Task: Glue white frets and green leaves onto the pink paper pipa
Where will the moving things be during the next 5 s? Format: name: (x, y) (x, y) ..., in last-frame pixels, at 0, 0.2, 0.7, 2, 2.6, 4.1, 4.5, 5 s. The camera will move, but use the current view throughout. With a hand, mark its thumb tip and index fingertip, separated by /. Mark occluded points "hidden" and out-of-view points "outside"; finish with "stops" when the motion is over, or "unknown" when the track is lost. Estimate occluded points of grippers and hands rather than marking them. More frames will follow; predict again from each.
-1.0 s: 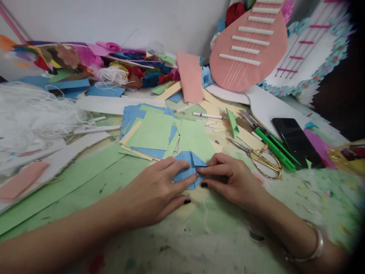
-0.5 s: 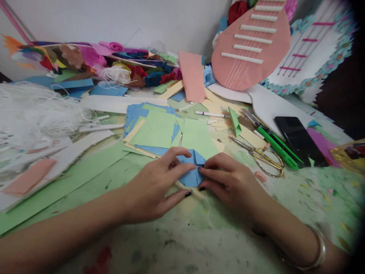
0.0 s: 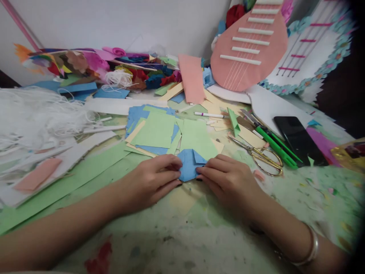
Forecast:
left hand: (177, 182)/(183, 182) (179, 180)/(183, 181) (178, 171)/(181, 176) (181, 170)/(179, 172) (179, 169)/(180, 174) (182, 168)/(177, 172) stops
right hand: (202, 175)/(198, 175) (204, 177)/(201, 178) (204, 171)/(200, 175) (205, 169)/(205, 177) stops

